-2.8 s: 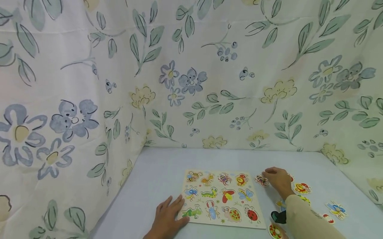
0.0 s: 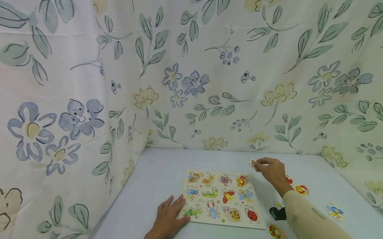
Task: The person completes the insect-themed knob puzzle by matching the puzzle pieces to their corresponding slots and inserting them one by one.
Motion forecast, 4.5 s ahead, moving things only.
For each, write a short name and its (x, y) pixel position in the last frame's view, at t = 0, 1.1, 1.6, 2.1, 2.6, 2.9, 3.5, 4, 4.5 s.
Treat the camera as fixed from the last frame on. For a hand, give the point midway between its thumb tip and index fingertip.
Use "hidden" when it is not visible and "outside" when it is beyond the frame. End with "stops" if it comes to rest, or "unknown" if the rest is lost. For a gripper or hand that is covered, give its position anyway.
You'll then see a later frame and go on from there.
brown striped spider puzzle piece: (254, 164) (234, 165) (228, 167) (226, 173) (224, 179) stops
right hand: (257, 164) (236, 164) (230, 167) (226, 172) (225, 177) stops

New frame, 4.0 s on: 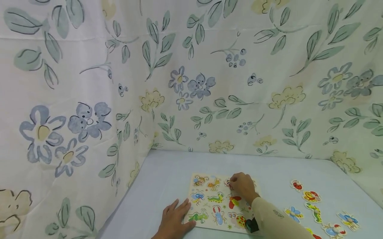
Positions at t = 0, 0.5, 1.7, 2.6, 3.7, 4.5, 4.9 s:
right hand: (230, 184) (231, 183) (274, 157) (320, 166) (318, 190) (314, 194) (316, 191)

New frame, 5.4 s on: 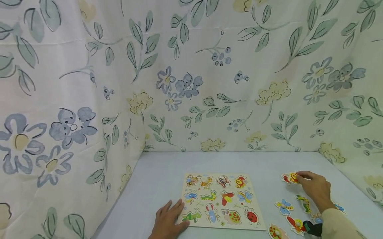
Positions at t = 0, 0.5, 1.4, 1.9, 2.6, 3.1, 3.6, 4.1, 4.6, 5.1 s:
red and yellow bug puzzle piece: (295, 177) (284, 174) (257, 172) (246, 174) (241, 179) (240, 181) stops
right hand: (300, 176) (286, 173) (258, 169) (247, 172) (242, 177) (241, 180) (241, 181) stops

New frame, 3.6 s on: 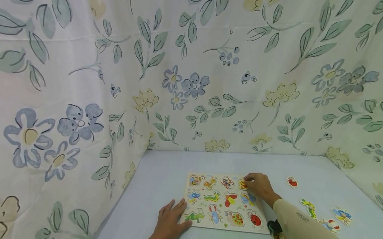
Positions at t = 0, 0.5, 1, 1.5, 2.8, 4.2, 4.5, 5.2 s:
right hand: (245, 183) (244, 183) (244, 184) (244, 185) (300, 161) (358, 202) (353, 207) (347, 215)

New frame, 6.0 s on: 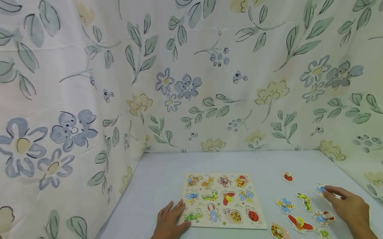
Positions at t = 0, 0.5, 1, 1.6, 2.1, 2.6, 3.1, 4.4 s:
blue dragonfly puzzle piece: (323, 191) (300, 180) (273, 178) (236, 179) (214, 183) (198, 187) (193, 191) (192, 196)
right hand: (329, 192) (305, 182) (276, 178) (237, 181) (212, 185) (197, 189) (190, 190) (188, 197)

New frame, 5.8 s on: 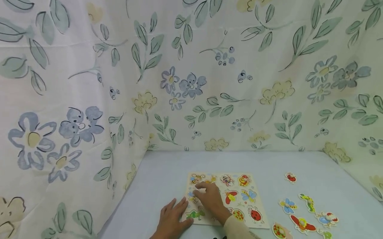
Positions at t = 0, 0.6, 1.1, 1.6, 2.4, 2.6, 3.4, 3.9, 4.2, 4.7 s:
right hand: (194, 189) (219, 172) (248, 166) (281, 166) (318, 175) (319, 179) (314, 194) (311, 201) stops

